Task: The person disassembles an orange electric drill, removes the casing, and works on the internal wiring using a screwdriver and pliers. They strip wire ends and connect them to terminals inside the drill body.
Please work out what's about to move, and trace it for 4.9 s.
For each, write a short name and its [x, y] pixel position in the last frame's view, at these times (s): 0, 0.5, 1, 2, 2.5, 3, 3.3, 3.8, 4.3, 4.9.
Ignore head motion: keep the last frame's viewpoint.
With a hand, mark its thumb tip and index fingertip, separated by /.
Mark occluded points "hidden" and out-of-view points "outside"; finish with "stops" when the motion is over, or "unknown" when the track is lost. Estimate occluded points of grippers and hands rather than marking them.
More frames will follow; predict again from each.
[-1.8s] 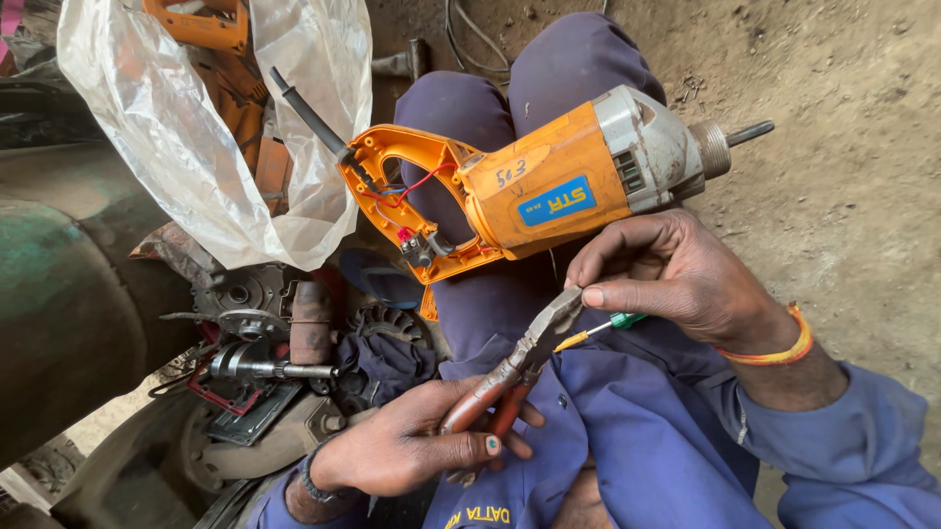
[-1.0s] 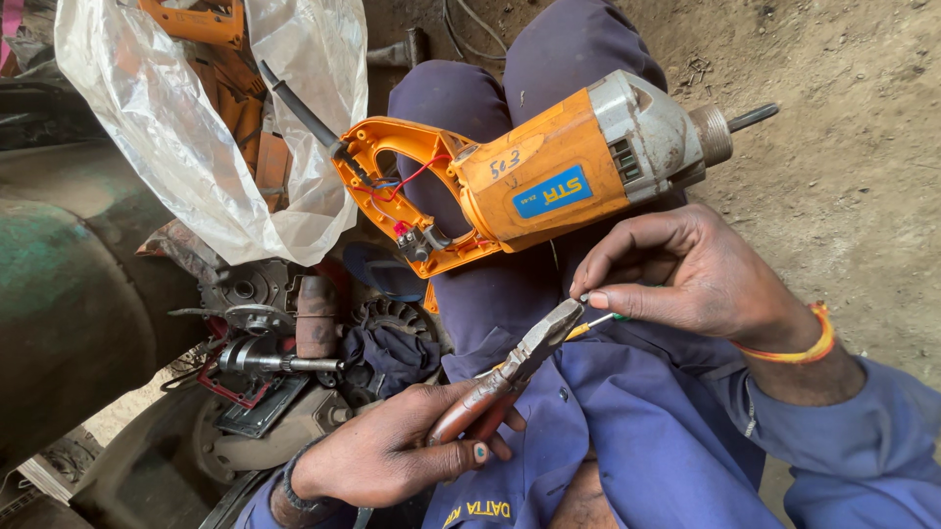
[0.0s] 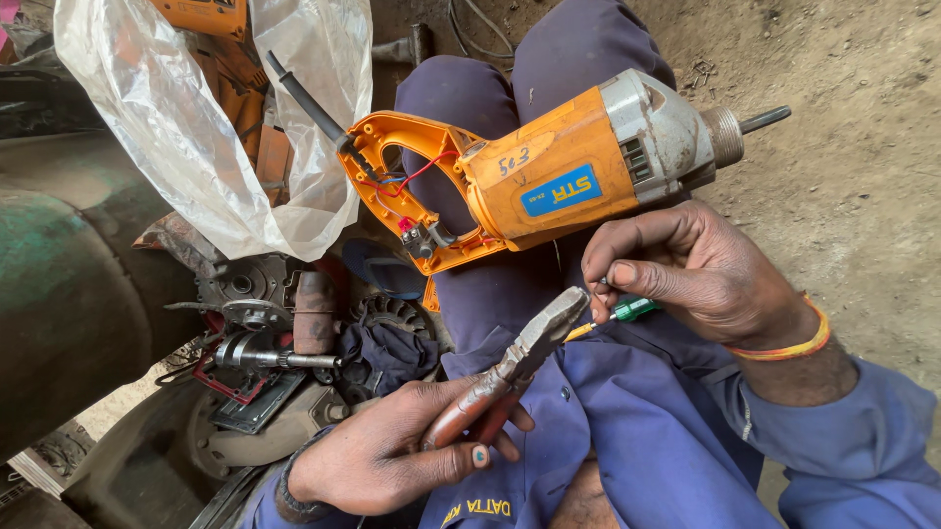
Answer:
red-handled pliers: [518, 360] [517, 359] [518, 360] [524, 371] [541, 318] [563, 304] [547, 316] stops
small metal screw: [604, 282] [604, 292] [611, 288] [642, 285] hidden hidden hidden hidden hidden hidden
left hand: [482, 459]/[521, 421] [484, 456]/[519, 418] [484, 456]/[516, 416] [484, 458]/[518, 423] [503, 386]/[517, 303] [537, 334]/[532, 282] [513, 321]/[493, 299] [543, 353]/[522, 326] [368, 214]/[347, 197] [425, 169]/[405, 151]
right hand: [619, 275]/[598, 280] [622, 293]/[610, 282] [628, 292]/[618, 286] [659, 282]/[637, 262] [661, 270]/[651, 274] [685, 234]/[677, 249] [623, 272]/[619, 257] [599, 319]/[598, 306] [629, 239]/[650, 235] [639, 249]/[656, 250]

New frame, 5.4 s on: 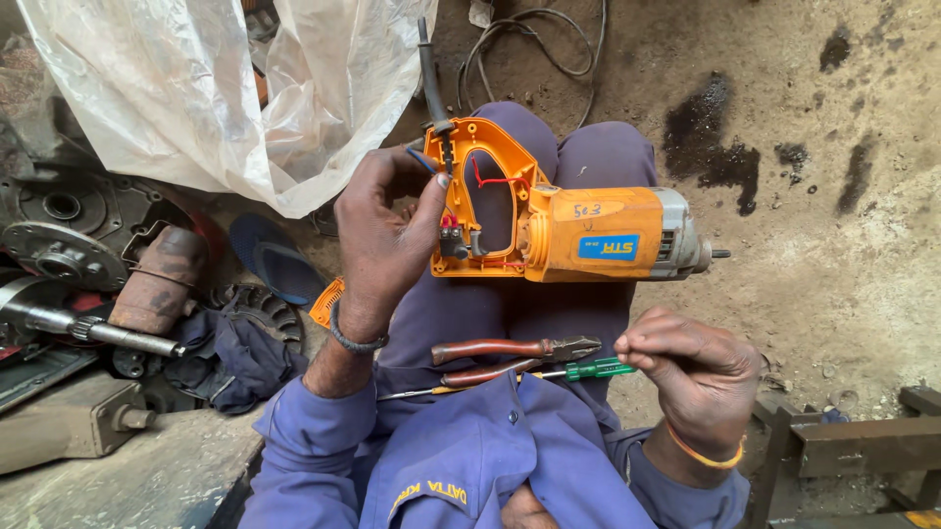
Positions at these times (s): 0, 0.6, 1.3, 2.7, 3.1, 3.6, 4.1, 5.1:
black cable piece with green wire: [354, 234] [354, 234] [354, 234] [373, 234] [395, 240] [349, 255] [318, 258] [357, 167]
left hand: [439, 178]/[427, 170] [426, 202]/[416, 193] [544, 367]/[548, 356] [354, 190]/[355, 173] [379, 222]/[382, 214] [340, 260]/[338, 264] [283, 282]/[231, 255] [362, 141]/[374, 144]
right hand: [625, 356]/[635, 343] [623, 272]/[631, 266] [570, 354]/[593, 346] [622, 355]/[648, 341] [632, 364]/[651, 352] [462, 359]/[451, 318] [378, 251]/[350, 235] [570, 168]/[569, 137]

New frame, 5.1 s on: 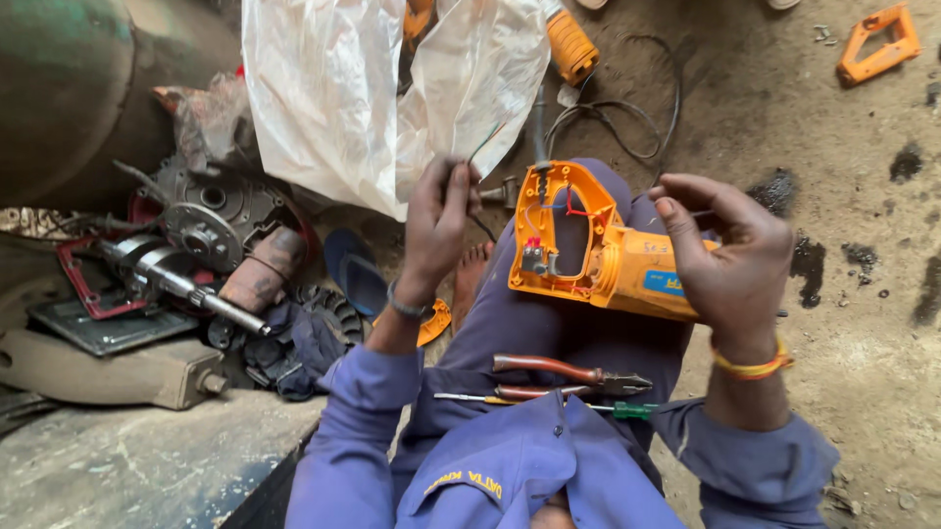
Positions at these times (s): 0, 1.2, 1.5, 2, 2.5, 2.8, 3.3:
black cable piece with green wire: [465, 191] [489, 165] [480, 168] [476, 165] [454, 171] [469, 205] [488, 175]
black power cord stub with sleeve: [540, 132] [530, 145] [517, 140] [508, 137] [511, 143] [511, 143] [524, 142]
left hand: [476, 170]/[484, 174] [540, 173]/[541, 163] [528, 165]/[531, 159] [515, 142]/[516, 159] [487, 149]/[496, 159] [509, 209]/[505, 204] [532, 175]/[530, 172]
right hand: [649, 206]/[651, 181] [574, 252]/[574, 192] [576, 248]/[577, 194] [582, 227]/[581, 204] [583, 227]/[587, 211] [597, 210]/[608, 210] [599, 204]/[604, 189]

